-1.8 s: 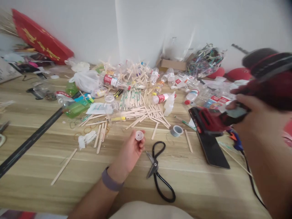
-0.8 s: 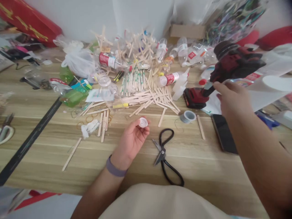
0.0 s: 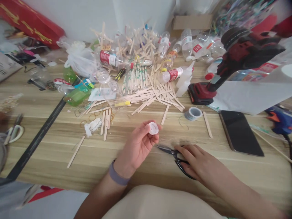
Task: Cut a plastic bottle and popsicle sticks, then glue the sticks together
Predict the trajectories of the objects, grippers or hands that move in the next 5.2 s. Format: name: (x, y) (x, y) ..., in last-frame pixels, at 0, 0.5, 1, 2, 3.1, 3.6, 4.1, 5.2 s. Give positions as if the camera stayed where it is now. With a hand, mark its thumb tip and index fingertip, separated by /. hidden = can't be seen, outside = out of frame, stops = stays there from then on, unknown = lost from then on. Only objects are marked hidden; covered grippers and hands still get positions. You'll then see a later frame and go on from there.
black scissors: (179, 156) (205, 158) (188, 150) (187, 149) (184, 146) (182, 150) (185, 146) (181, 151)
white bottle cap: (153, 128) (154, 128) (157, 131) (159, 135) (157, 138) (155, 141) (157, 137) (156, 138)
left hand: (153, 125)/(155, 123) (154, 130)/(154, 121) (158, 133)/(157, 124) (156, 131)/(163, 128) (154, 126)/(163, 137) (153, 125)/(159, 141) (157, 126)/(161, 138) (152, 125)/(159, 135)
right hand: (183, 159)/(174, 147) (194, 164)/(187, 145) (188, 156)/(181, 141) (187, 153)/(182, 144) (189, 146)/(185, 146) (190, 147)/(182, 148) (193, 144)/(184, 144) (180, 148)/(182, 149)

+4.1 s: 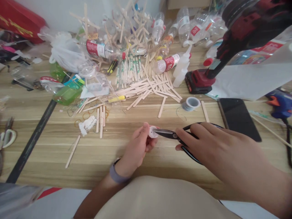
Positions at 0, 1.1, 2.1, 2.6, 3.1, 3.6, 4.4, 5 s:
black scissors: (182, 139) (178, 143) (180, 144) (180, 145) (178, 145) (182, 143) (178, 146) (179, 143)
right hand: (190, 137)/(182, 137) (177, 141)/(179, 141) (176, 146)/(179, 140) (183, 146)/(183, 144) (176, 144)/(180, 144) (178, 148)/(181, 139) (174, 149)/(180, 146) (175, 149)/(180, 141)

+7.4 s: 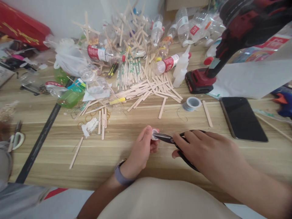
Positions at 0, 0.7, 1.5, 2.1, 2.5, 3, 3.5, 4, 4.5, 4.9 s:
left hand: (150, 125)/(158, 132) (153, 126)/(158, 138) (152, 121)/(156, 133) (152, 122)/(157, 135) (152, 123)/(157, 136) (152, 124)/(154, 137) (152, 125)/(155, 138) (153, 126)/(155, 139) (151, 125)/(157, 135) (153, 124)/(153, 137)

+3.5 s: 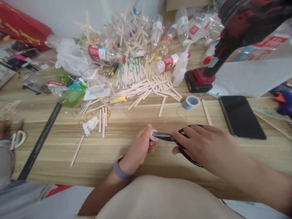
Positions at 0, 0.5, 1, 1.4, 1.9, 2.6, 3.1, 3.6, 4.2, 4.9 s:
right hand: (175, 144)/(178, 137) (174, 142)/(178, 140) (176, 145)/(179, 137) (178, 143)/(179, 136) (184, 137)/(180, 137) (187, 137)/(179, 137) (179, 142)/(180, 137) (180, 142)/(179, 139) (182, 142)/(179, 136) (179, 147)/(180, 141)

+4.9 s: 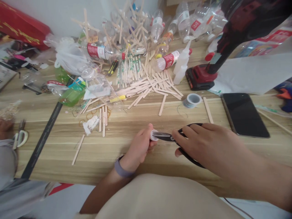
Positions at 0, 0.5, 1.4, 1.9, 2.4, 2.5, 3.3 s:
black scissors: (179, 140) (178, 141) (181, 142) (184, 142) (190, 145) stops
white bottle cap: (154, 135) (155, 136) (156, 131) (158, 128) (162, 130) stops
left hand: (152, 124)/(153, 137) (153, 124)/(154, 137) (152, 121)/(160, 128) (157, 123)/(157, 124) (162, 130)/(163, 124) (163, 131)/(163, 124) (163, 133)/(163, 127)
right hand: (180, 146)/(181, 140) (179, 144)/(180, 140) (178, 149)/(179, 140) (178, 149)/(180, 138) (185, 154)/(185, 140) (186, 153)/(186, 140) (192, 151)/(186, 142)

